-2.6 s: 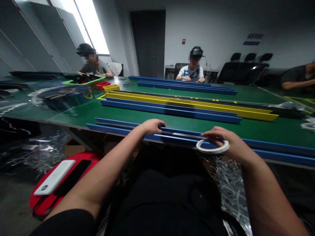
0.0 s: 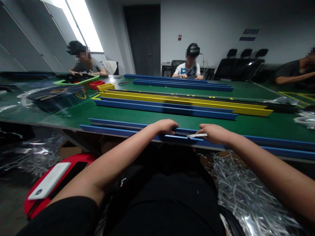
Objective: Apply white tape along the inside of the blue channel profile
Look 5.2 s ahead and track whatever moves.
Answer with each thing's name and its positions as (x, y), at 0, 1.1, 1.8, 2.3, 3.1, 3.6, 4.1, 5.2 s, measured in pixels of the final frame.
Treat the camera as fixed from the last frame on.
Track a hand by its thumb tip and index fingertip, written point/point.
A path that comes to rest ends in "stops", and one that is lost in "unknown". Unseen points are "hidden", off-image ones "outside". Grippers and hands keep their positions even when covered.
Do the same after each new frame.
white tape roll: (197, 136) (188, 133) (187, 131) (187, 131) (201, 125) (211, 135) (209, 134) (203, 134)
long blue channel profile: (189, 138) (173, 134) (171, 135) (172, 135) (172, 136) (172, 135) (173, 135) (164, 133)
left hand: (174, 133)/(176, 131) (151, 128)/(150, 128) (150, 128)/(153, 127) (158, 129)/(163, 127) (162, 130)/(166, 127) (162, 130)/(166, 127) (165, 130)/(169, 127) (170, 131)/(172, 129)
right hand: (201, 136)/(197, 138) (190, 129)/(192, 131) (190, 132)/(187, 129) (189, 131)/(186, 128) (202, 126)/(202, 125) (217, 137)/(209, 134) (214, 136)/(207, 136) (210, 136)/(204, 135)

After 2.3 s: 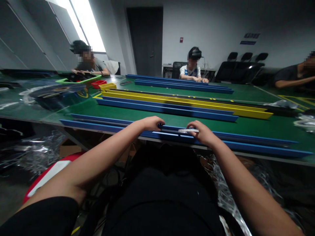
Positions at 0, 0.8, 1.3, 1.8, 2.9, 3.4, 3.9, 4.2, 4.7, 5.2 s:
white tape roll: (188, 131) (202, 126) (212, 136) (210, 135) (204, 135) (183, 131) (195, 136) (203, 132) (201, 135) (200, 135)
long blue channel profile: (173, 135) (173, 136) (173, 135) (174, 135) (165, 133) (152, 132) stops
left hand: (160, 129)/(164, 127) (163, 130)/(167, 127) (164, 130)/(167, 127) (166, 131)/(170, 127) (172, 131)/(173, 129) (152, 129)/(153, 128) (151, 129)/(155, 126) (151, 129)/(156, 126) (151, 129)/(156, 126) (158, 130)/(163, 126)
right hand: (191, 132)/(187, 129) (204, 127)/(203, 126) (218, 138)/(210, 136) (215, 137)/(208, 137) (211, 137)/(205, 136) (188, 132)/(184, 129) (192, 129)/(193, 131) (203, 125)/(202, 129) (208, 136)/(200, 133) (208, 138)/(200, 135)

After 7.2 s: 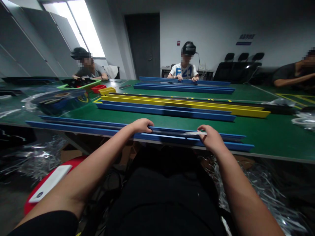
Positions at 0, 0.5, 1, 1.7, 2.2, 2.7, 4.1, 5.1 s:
white tape roll: (196, 134) (194, 134) (193, 134) (195, 134) (194, 134) (198, 133) (208, 135) (190, 134)
long blue channel profile: (140, 132) (140, 133) (138, 133) (136, 132) (137, 132) (138, 132) (137, 132) (130, 131)
left hand: (150, 131)/(152, 130) (153, 132)/(157, 130) (166, 134)/(172, 130) (169, 133)/(173, 130) (170, 133)/(174, 130) (170, 134)/(173, 130) (174, 134)/(178, 130) (165, 133)/(168, 131)
right hand: (200, 133)/(197, 131) (200, 135)/(193, 130) (199, 135)/(192, 131) (197, 135)/(191, 130) (198, 134)/(191, 131) (198, 132)/(198, 128) (208, 135)/(207, 132) (192, 133)/(191, 131)

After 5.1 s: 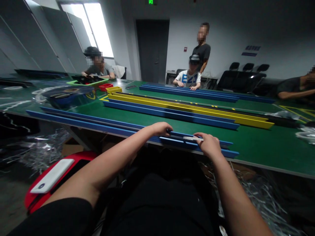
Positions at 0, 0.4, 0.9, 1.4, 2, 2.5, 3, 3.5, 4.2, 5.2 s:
white tape roll: (193, 139) (195, 139) (204, 140) (202, 141) (201, 140) (201, 140) (202, 141) (200, 141) (184, 138) (196, 138)
long blue channel profile: (135, 131) (132, 130) (128, 129) (128, 130) (128, 129) (127, 131) (127, 129) (125, 129) (111, 126) (111, 127)
left hand: (169, 136)/(172, 134) (166, 135)/(170, 132) (166, 135)/(171, 131) (166, 136)/(171, 132) (170, 136)/(175, 134) (181, 139)/(186, 136) (182, 139)/(186, 136) (182, 138)/(183, 137) (164, 135)/(168, 133) (165, 135)/(169, 132)
right hand: (196, 137)/(194, 135) (192, 136)/(193, 133) (205, 137)/(205, 138) (205, 141)/(200, 137) (205, 140)/(200, 137) (205, 140)/(200, 137) (206, 142)/(200, 137) (207, 142)/(200, 137) (186, 135)/(185, 131) (196, 138)/(193, 137)

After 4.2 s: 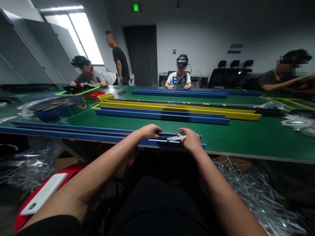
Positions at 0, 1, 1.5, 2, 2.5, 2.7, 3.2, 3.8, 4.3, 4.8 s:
white tape roll: (177, 138) (189, 136) (188, 136) (188, 136) (188, 137) (188, 136) (188, 137) (197, 143) (211, 143) (209, 143)
left hand: (158, 137)/(161, 134) (159, 137)/(163, 133) (171, 138)/(170, 135) (174, 138)/(171, 136) (174, 138)/(171, 136) (174, 139)/(171, 136) (163, 138)/(165, 134) (159, 137)/(162, 132) (159, 137)/(162, 132) (163, 138)/(167, 133)
right hand: (179, 135)/(178, 131) (189, 137)/(186, 136) (189, 137)/(186, 135) (189, 137)/(186, 135) (188, 137)/(186, 135) (189, 137)/(186, 135) (189, 137)/(186, 135) (193, 136)/(193, 135) (205, 138)/(206, 139) (205, 139)/(204, 139)

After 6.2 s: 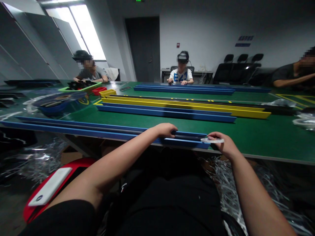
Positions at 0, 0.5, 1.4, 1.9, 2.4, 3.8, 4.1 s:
white tape roll: (213, 140) (222, 141) (221, 146) (212, 148) hidden hidden hidden
left hand: (174, 137)/(176, 134) (175, 137)/(176, 135) (175, 137)/(176, 134) (175, 137)/(176, 135) (185, 138)/(186, 136) (200, 139)/(201, 137) (200, 139)/(200, 137)
right hand: (208, 137)/(208, 138) (218, 138)/(220, 136) (226, 153)/(217, 141) (208, 139)/(206, 137) stops

